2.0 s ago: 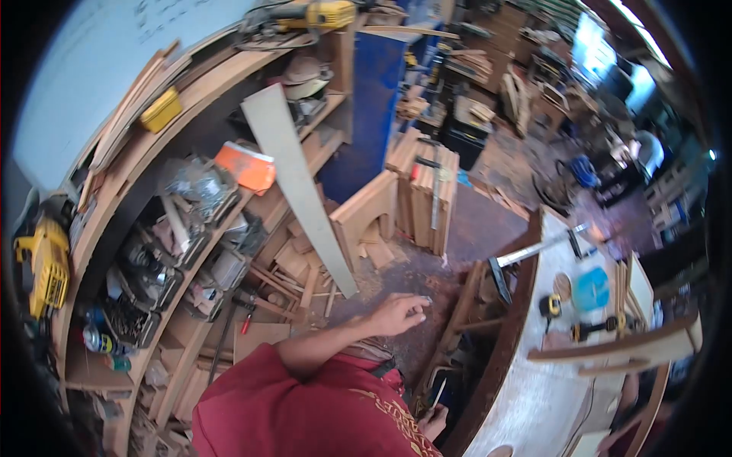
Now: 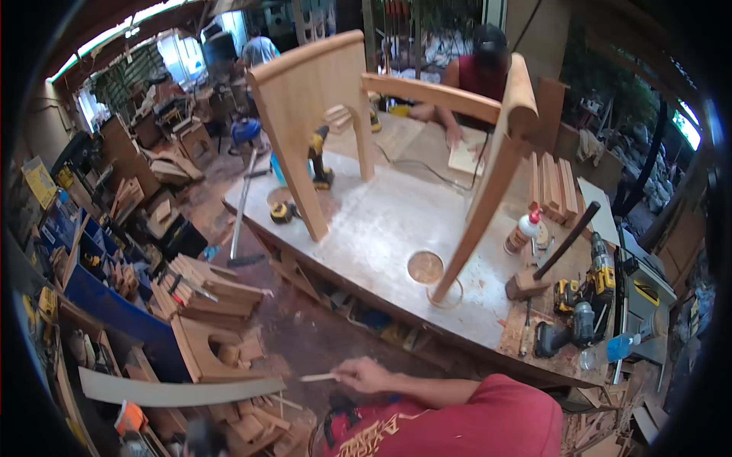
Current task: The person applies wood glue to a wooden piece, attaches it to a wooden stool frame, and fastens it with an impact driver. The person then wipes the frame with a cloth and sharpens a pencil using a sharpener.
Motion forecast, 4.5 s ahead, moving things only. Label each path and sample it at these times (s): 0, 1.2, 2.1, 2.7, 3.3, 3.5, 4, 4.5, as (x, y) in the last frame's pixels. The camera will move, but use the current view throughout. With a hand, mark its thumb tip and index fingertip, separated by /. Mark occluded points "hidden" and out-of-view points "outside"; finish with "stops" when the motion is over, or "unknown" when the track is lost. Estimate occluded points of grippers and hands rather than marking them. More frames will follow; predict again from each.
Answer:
dark gray crank pencil sharpener: (206, 438) (434, 344) (430, 391) (417, 393) (412, 396) (415, 401) (415, 395) (414, 402)
wooden pencil: (323, 377) (424, 310) (374, 366) hidden hidden hidden hidden hidden
left hand: (222, 452)/(189, 448) (423, 360)/(416, 331) (422, 405)/(438, 377) (414, 415)/(413, 387) (407, 415)/(409, 391) (407, 420)/(417, 394) (411, 414)/(415, 387) (406, 420)/(414, 391)
right hand: (341, 377)/(337, 372) (466, 368)/(508, 331) (441, 381)/(426, 385) (432, 398)/(430, 398) (418, 414)/(418, 411) (434, 384)/(432, 384) (425, 417)/(422, 411) (429, 421)/(426, 419)

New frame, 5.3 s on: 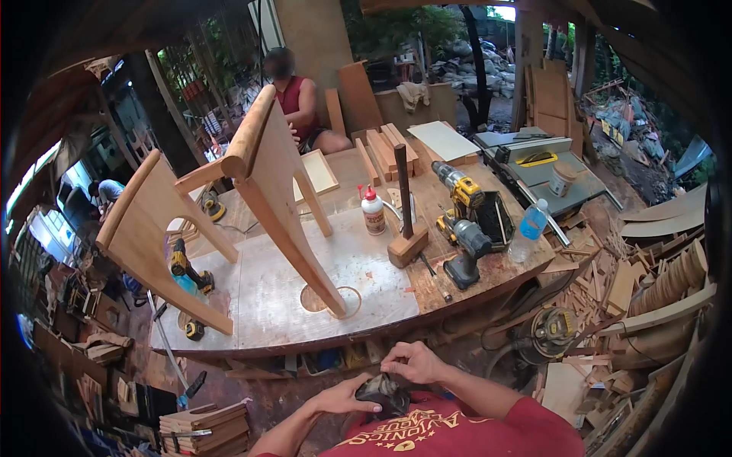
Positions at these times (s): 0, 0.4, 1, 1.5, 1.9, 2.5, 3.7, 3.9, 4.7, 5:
dark gray crank pencil sharpener: (382, 393) (372, 394) (375, 399) (371, 397) (371, 391) (415, 336) (379, 254) (379, 254) (393, 312) (385, 339)
wooden pencil: hidden hidden hidden hidden hidden (308, 363) (368, 279) (373, 290) (365, 311) (353, 337)
left hand: (380, 408)/(378, 384) (377, 413)/(378, 388) (372, 416)/(368, 389) (372, 415)/(365, 384) (370, 411)/(362, 375) (309, 370)/(316, 362) (362, 268)/(356, 263) (367, 278)/(364, 275) (358, 320)/(361, 311) (357, 342)/(357, 320)
right hand: (386, 367)/(386, 364) (384, 402)/(382, 397) (384, 380)/(386, 381) (392, 394)/(399, 376) (379, 411)/(377, 371) (412, 354)/(427, 321) (394, 277)/(404, 250) (380, 265)/(397, 237) (401, 316)/(385, 288) (388, 344)/(377, 318)

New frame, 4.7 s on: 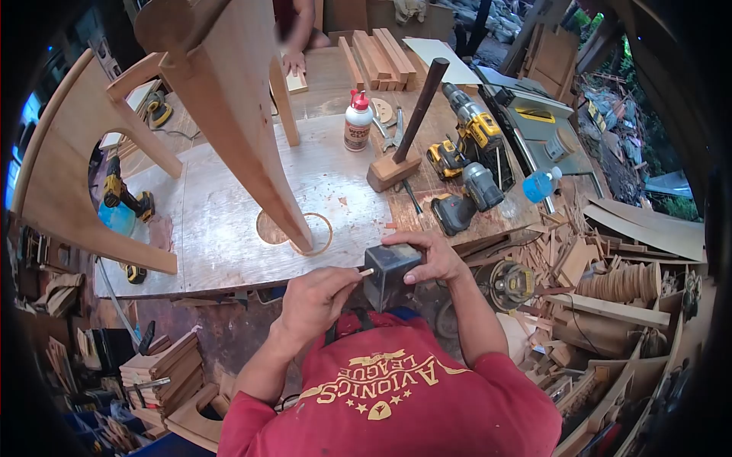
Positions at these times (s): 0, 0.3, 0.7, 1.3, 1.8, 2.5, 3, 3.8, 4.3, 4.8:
dark gray crank pencil sharpener: (391, 272) (378, 305) (403, 307) (408, 300) (395, 312) (392, 319) (392, 325) (411, 326) (401, 328) (409, 325)
wooden pencil: (361, 275) (341, 306) (368, 308) hidden hidden hidden hidden hidden hidden hidden
left hand: (351, 287)/(357, 276) (346, 312)/(347, 283) (366, 313)/(353, 298) (427, 316)/(397, 272) (401, 327)/(379, 289) (406, 333)/(381, 300) (404, 341)/(380, 311) (419, 349)/(399, 310) stops
right hand: (407, 284)/(386, 241) (388, 319)/(371, 278) (417, 318)/(397, 281) (418, 307)/(396, 261) (427, 290)/(422, 282) (412, 296)/(410, 295) (417, 312)/(414, 311) (418, 299)/(414, 298) (410, 297)/(407, 295) (415, 292)/(410, 289)

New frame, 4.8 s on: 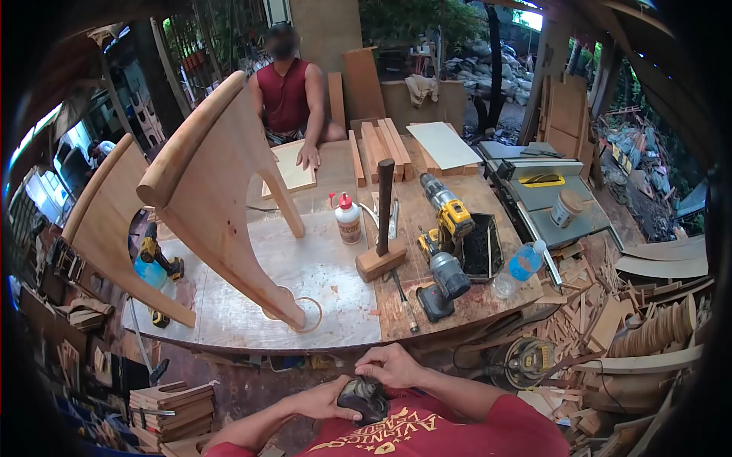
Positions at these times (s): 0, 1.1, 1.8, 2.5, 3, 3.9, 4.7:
dark gray crank pencil sharpener: (363, 399) (353, 388) (356, 393) (349, 400) (346, 398) (357, 396) (379, 309)
left hand: (359, 419)/(354, 386) (354, 409)/(350, 380) (353, 412)/(348, 381) (347, 415)/(341, 387) (350, 417)/(341, 385) (356, 417)/(346, 381) (313, 366)/(296, 345)
right hand: (360, 370)/(360, 367) (373, 393)/(370, 388) (355, 376)/(354, 373) (371, 386)/(370, 386) (368, 404)/(368, 401) (362, 365)/(364, 363) (369, 319)/(381, 296)

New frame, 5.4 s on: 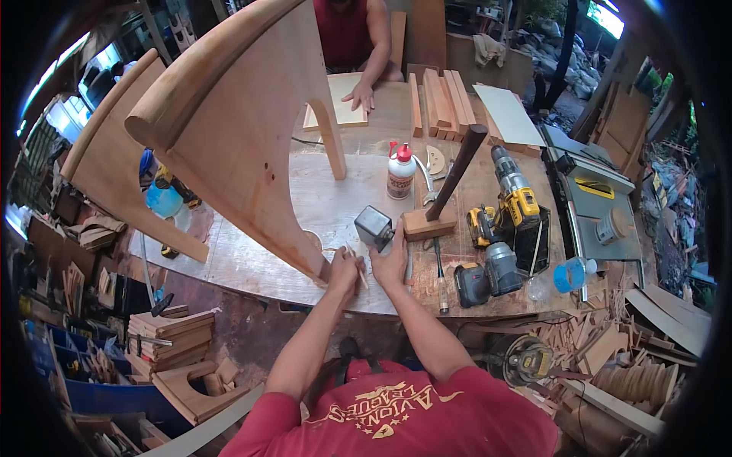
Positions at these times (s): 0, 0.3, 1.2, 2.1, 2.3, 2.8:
wooden pencil: (358, 270) (369, 250) stops
left hand: (357, 255)/(350, 245) (356, 269)/(347, 250) (367, 383)/(370, 383) (342, 398)/(348, 394) (351, 393)/(358, 389) (388, 377)/(394, 372)
right hand: (374, 246)/(404, 220) (411, 311)/(427, 287) (435, 366)/(431, 359) (442, 415)/(447, 408) (460, 410)/(462, 405) (481, 378)/(483, 374)

